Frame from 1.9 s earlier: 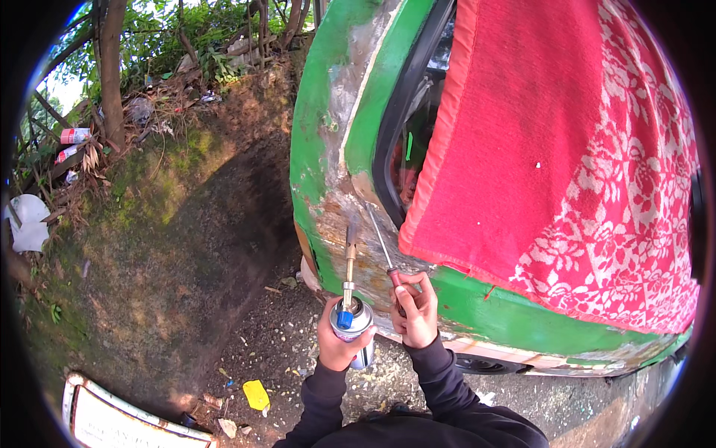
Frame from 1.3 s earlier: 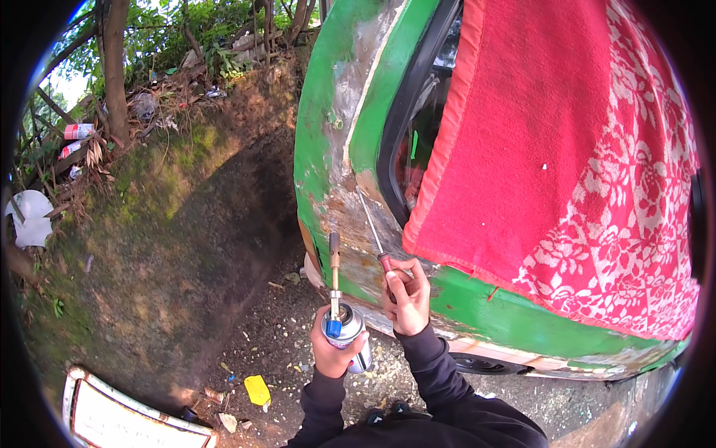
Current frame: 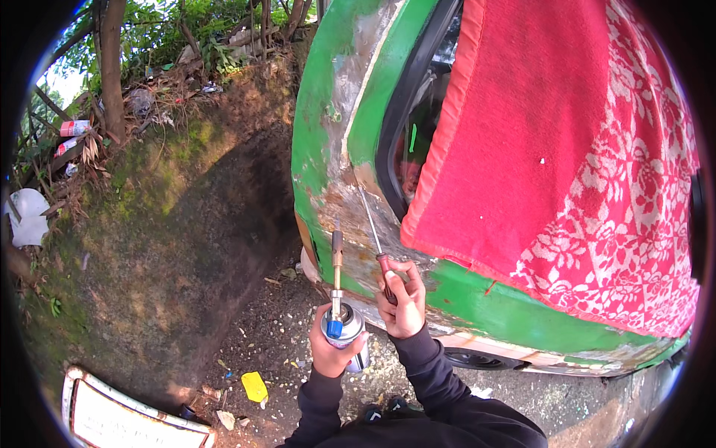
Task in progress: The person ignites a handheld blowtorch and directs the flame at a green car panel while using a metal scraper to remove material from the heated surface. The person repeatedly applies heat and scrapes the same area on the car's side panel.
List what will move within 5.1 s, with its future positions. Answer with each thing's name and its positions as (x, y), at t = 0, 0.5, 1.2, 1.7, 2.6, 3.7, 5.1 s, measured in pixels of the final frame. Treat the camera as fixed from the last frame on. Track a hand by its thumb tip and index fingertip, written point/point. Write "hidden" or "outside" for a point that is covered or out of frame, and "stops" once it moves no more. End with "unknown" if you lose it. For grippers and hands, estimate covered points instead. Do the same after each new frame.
blowtorch on gas canister: (339, 317) (337, 321) (341, 323) (357, 311) (360, 306) (325, 314) (333, 312)
red-handled screwdriver (scraper): (379, 251) (380, 250) (370, 235) (400, 273) (402, 268) (390, 250) (387, 251)
left hand: (367, 336)/(343, 308) (365, 340)/(341, 313) (369, 344)/(345, 316) (381, 333)/(361, 305) (387, 329)/(366, 302) (354, 327)/(334, 311) (362, 329)/(339, 309)
right hand: (391, 275)/(392, 266) (390, 274)/(391, 265) (381, 262)/(382, 254) (410, 296)/(411, 288) (411, 290)/(413, 283) (398, 272)/(400, 266) (395, 274)/(398, 267)

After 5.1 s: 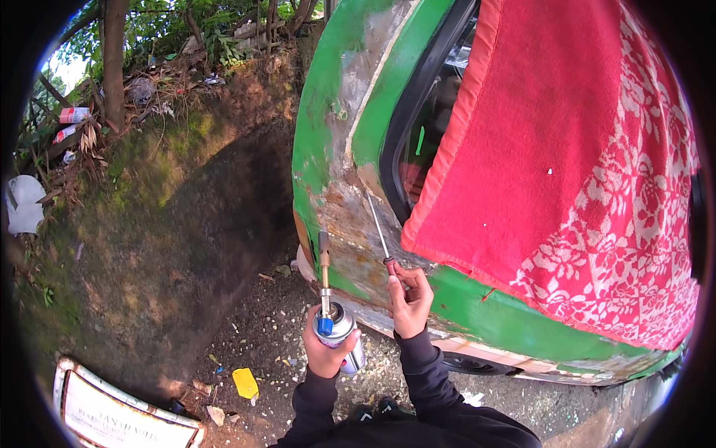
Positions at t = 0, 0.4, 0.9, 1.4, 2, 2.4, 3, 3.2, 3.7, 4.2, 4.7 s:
blowtorch on gas canister: (330, 315) (330, 320) (337, 318) (327, 317) (330, 320) (328, 322) (329, 323) (336, 321) (359, 309) (356, 305) (355, 302)
red-handled screwdriver (scraper): (387, 255) (395, 264) (394, 262) (389, 255) (387, 254) (388, 260) (386, 255) (384, 251) (397, 275) (397, 269) (395, 267)
left hand: (359, 334)/(337, 312) (359, 338)/(335, 313) (365, 337)/(342, 313) (357, 334)/(333, 311) (359, 337)/(334, 311) (356, 340)/(331, 314) (356, 340)/(332, 313) (361, 341)/(339, 314) (381, 333)/(361, 304) (379, 329)/(360, 300) (379, 327)/(359, 296)
right hand: (394, 279)/(398, 272) (398, 285)/(401, 279) (399, 284)/(402, 278) (396, 278)/(399, 273) (392, 277)/(394, 271) (392, 282)/(395, 276) (389, 276)/(391, 270) (390, 275)/(391, 268) (403, 296)/(406, 290) (404, 290)/(406, 285) (403, 288)/(404, 284)

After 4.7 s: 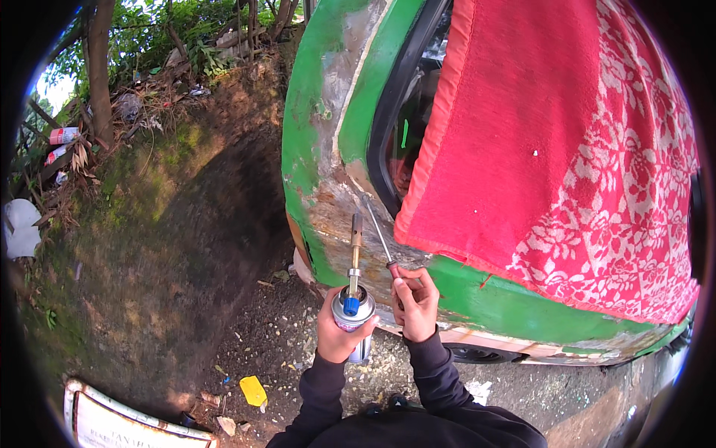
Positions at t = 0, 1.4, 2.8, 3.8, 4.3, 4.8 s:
blowtorch on gas canister: (352, 298) (323, 309) (322, 318) (319, 321) (323, 328) (323, 326)
red-handled screwdriver (scraper): (389, 260) (378, 252) (376, 248) (377, 246) (384, 255) (388, 254)
left hand: (378, 321)/(356, 291) (353, 323)/(328, 301) (353, 333)/(327, 311) (349, 338)/(323, 315) stops
right hand: (399, 280)/(399, 276) (389, 273)/(389, 267) (387, 270)/(387, 264) (390, 270)/(390, 264) (395, 276)/(395, 271) (398, 275)/(396, 270)

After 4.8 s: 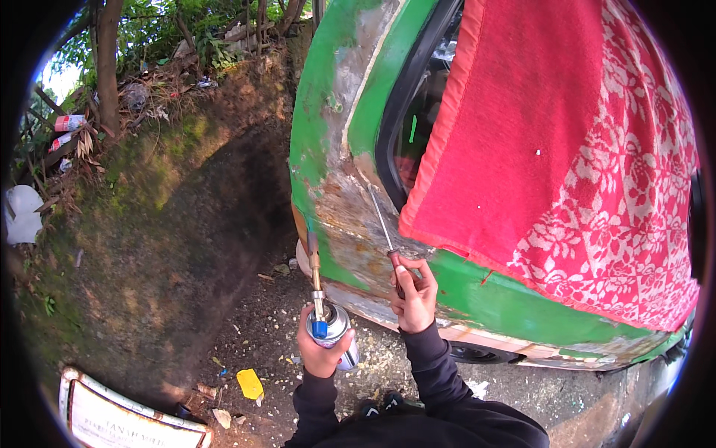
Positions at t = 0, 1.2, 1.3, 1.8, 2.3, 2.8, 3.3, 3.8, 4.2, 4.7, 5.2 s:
blowtorch on gas canister: (324, 317) (334, 318) (333, 314) (335, 317) (332, 316) (328, 313) (323, 321) (322, 323) (323, 321) (315, 326) (312, 326)
red-handled screwdriver (scraper): (390, 248) (394, 249) (388, 244) (390, 245) (383, 245) (374, 229) (378, 240) (377, 244) (372, 243) (370, 243) (359, 227)
right hand: (400, 269)/(399, 264) (400, 265)/(400, 260) (395, 262)/(396, 258) (393, 263)/(396, 261) (388, 263)/(390, 261) (380, 253)/(382, 250) (384, 261)/(386, 257) (379, 263)/(381, 261) (374, 261)/(378, 257) (370, 263)/(374, 259) (361, 249)/(366, 246)

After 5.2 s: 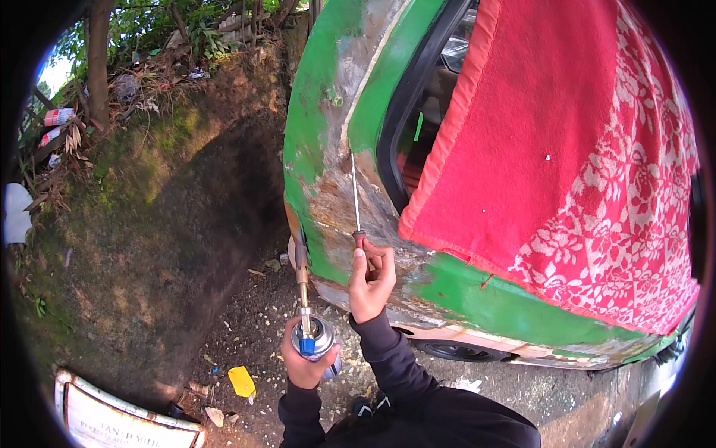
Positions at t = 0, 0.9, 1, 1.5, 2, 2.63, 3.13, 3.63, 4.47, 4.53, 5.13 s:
blowtorch on gas canister: (309, 332) (297, 338) (295, 339) (311, 333) (326, 312) (315, 269) (305, 268) (295, 266) (277, 276) (278, 275) (289, 273)
red-handled screwdriver (scraper): (358, 228) (354, 216) (359, 229) (367, 242) (369, 264) (375, 239) (368, 238) (362, 230) (363, 239) (362, 239) (362, 227)
left hand: (339, 348)/(311, 321) (328, 353)/(300, 328) (325, 355)/(298, 330) (342, 349)/(313, 323) (355, 330)/(326, 298) (334, 298)/(319, 259) unknown
right hand: (360, 251)/(365, 248) (352, 241)/(357, 242) (358, 249)/(362, 251) (371, 263)/(374, 261) (376, 285)/(380, 278) (368, 269)/(383, 255) (364, 267)/(370, 251) (360, 263)/(363, 247) (357, 273)/(362, 253) (357, 271)/(361, 253) (359, 260)/(362, 247)

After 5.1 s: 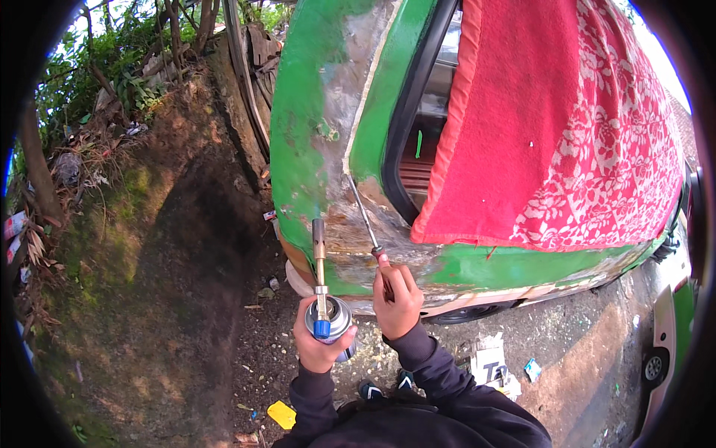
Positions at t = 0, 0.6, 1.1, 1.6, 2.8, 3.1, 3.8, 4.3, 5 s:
left hand: (355, 331)/(326, 302) (356, 333)/(328, 305) (357, 335)/(328, 306) (363, 326)/(339, 293) (343, 324)/(316, 298) (347, 328)/(319, 301) (357, 335)/(326, 304) (361, 336)/(333, 306) (359, 333)/(332, 303)
right hand: (383, 276)/(384, 264) (381, 277)/(381, 267) (388, 276)/(389, 265) (378, 283)/(383, 269) (372, 273)/(375, 267) (370, 268)/(373, 264) (376, 270)/(379, 267) (377, 274)/(380, 269) (378, 268)/(379, 260)

